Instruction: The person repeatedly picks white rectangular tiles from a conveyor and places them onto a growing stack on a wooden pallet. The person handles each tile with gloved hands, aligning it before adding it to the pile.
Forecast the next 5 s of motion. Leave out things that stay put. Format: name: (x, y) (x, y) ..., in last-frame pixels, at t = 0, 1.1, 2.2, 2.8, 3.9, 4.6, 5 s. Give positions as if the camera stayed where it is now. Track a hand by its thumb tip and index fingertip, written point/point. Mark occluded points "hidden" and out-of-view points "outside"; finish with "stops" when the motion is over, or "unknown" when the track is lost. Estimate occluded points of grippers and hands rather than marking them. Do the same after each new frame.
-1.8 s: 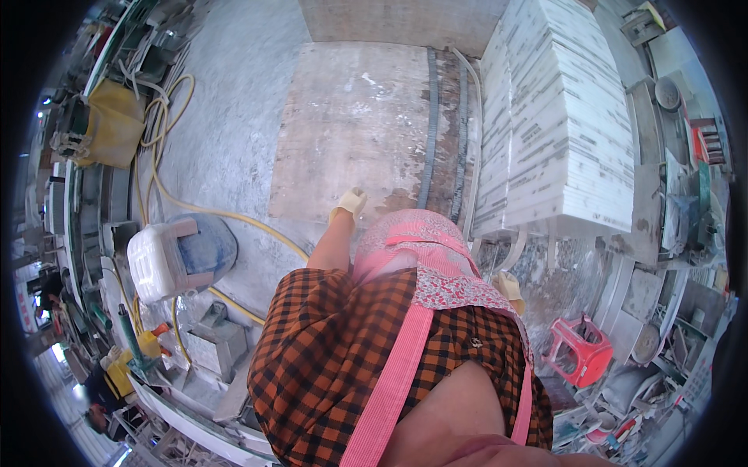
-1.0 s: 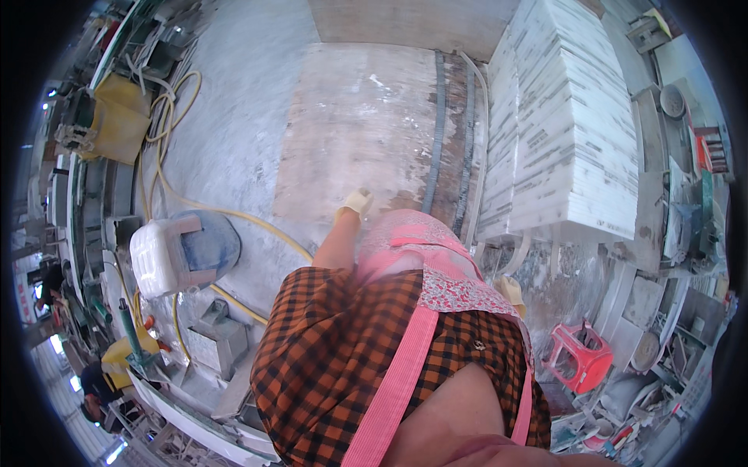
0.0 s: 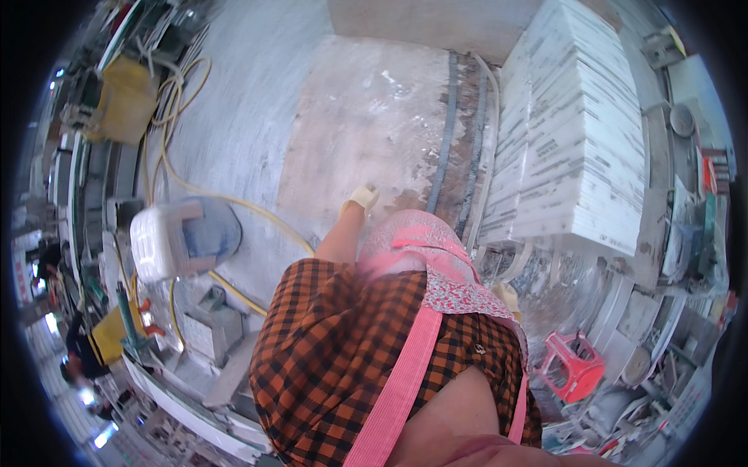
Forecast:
left hand: (378, 192)/(375, 189) (264, 199)/(265, 201) (284, 169)/(281, 171) (265, 175)/(265, 177) (486, 255)/(479, 243) (525, 430)/(521, 428) outside
right hand: (498, 282)/(493, 283) (415, 278)/(421, 278) (365, 283)/(371, 288) (369, 287)/(374, 289) (372, 383)/(368, 377) (402, 385)/(399, 378) (399, 377)/(404, 372)

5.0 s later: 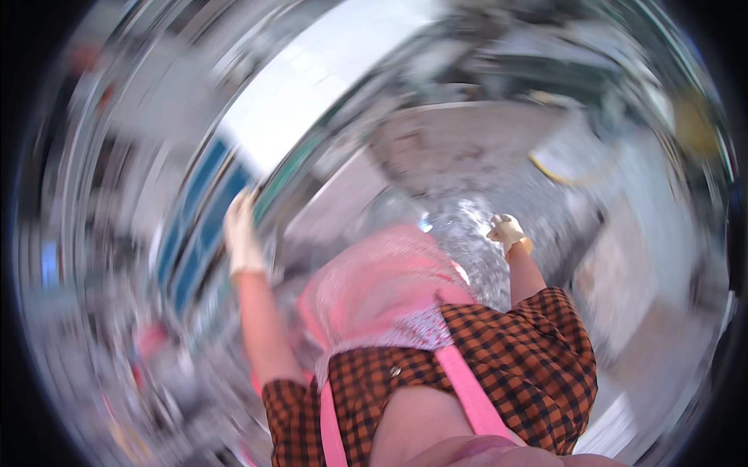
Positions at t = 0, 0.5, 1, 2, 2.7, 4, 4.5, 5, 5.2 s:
white rectangular tile: (275, 117) (264, 115) (247, 128) (215, 125) (522, 142) (649, 167) (678, 178) (668, 193) (665, 192)
left hand: (248, 203)/(247, 194) (247, 138)/(236, 136) (209, 149)/(216, 150) (180, 138)/(179, 122) (527, 147)/(506, 123) (646, 111)/(644, 123) (681, 171)/(676, 177) (667, 189)/(661, 192) (667, 186)/(663, 188)
right hand: (493, 215)/(489, 223) (441, 362)/(443, 365) (459, 364)/(457, 366) (489, 343)/(488, 343) (594, 284)/(585, 282) (650, 169)/(647, 168) (681, 180)/(677, 177) (671, 196)/(666, 194) (655, 218)/(649, 221)

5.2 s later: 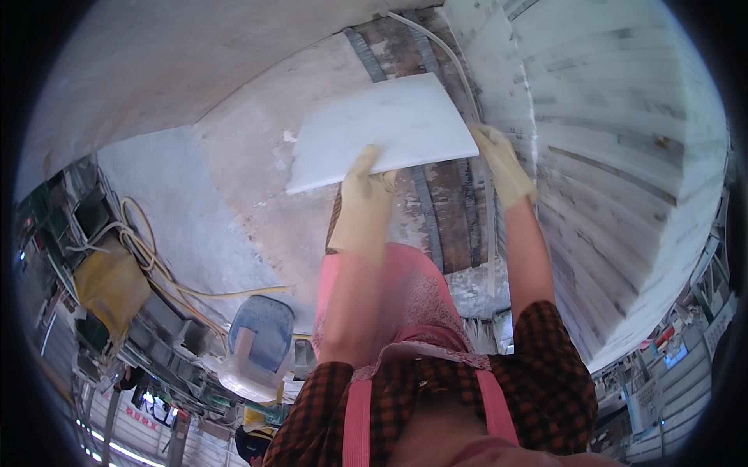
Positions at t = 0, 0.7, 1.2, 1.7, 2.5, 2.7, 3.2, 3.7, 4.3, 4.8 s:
white rectangular tile: (380, 128) (366, 99) (385, 26) (330, 3) outside stops
long white flexible strip: (477, 117) (471, 95) (502, 134) (494, 146) (472, 85) (468, 74) (466, 65) (477, 66) (489, 57) (492, 57)
left hand: (375, 152)/(378, 142) (365, 130)/(362, 126) (366, 23)/(381, 25) outside (359, 30)/(362, 32) (399, 107)/(399, 103) (333, 69)/(337, 70) (316, 53)/(312, 43) (437, 100)/(426, 87) (432, 82)/(427, 75)
right hand: (465, 134)/(465, 128) (467, 98)/(472, 103) (492, 136)/(499, 150) (484, 147)/(491, 159) (465, 88)/(469, 98) (463, 75)/(466, 85) (460, 70)/(473, 60) (466, 69)/(484, 62) (477, 64)/(480, 56) (479, 61)/(483, 59)

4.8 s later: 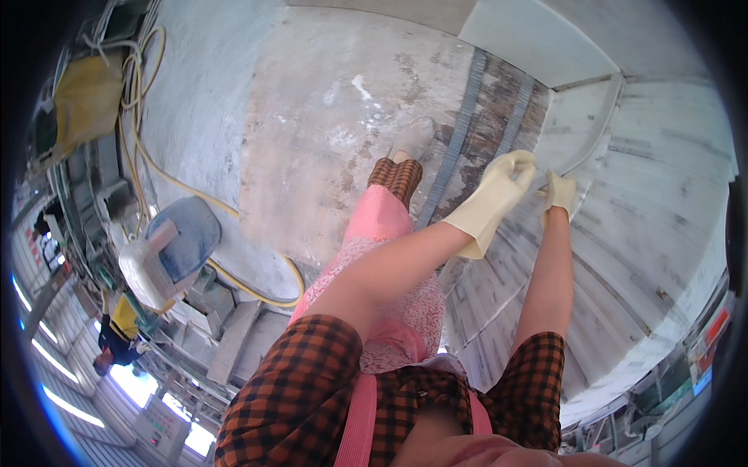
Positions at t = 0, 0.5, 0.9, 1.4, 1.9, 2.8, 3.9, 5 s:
white rectangular tile: (535, 40) (535, 40) (535, 40) (535, 40) (550, 42) (546, 44) (589, 65) (587, 74)
long white flexible strip: (561, 174) (562, 156) (571, 153) (569, 161) (569, 155) (575, 158) (567, 160) (559, 146)
left hand: (529, 170)/(527, 159) (535, 165)/(529, 158) (526, 151)/(519, 143) (450, 20)/(444, 17) (468, 24)/(469, 18) (475, 26)/(467, 23) (534, 17)/(561, 16) (514, 23)/(547, 19)
right hand: (551, 170)/(553, 170) (554, 151)/(574, 147) (571, 149)/(579, 150) (572, 151)/(573, 158) (568, 151)/(571, 159) (569, 153)/(573, 160) (563, 158)/(562, 162) (556, 148)/(558, 153)

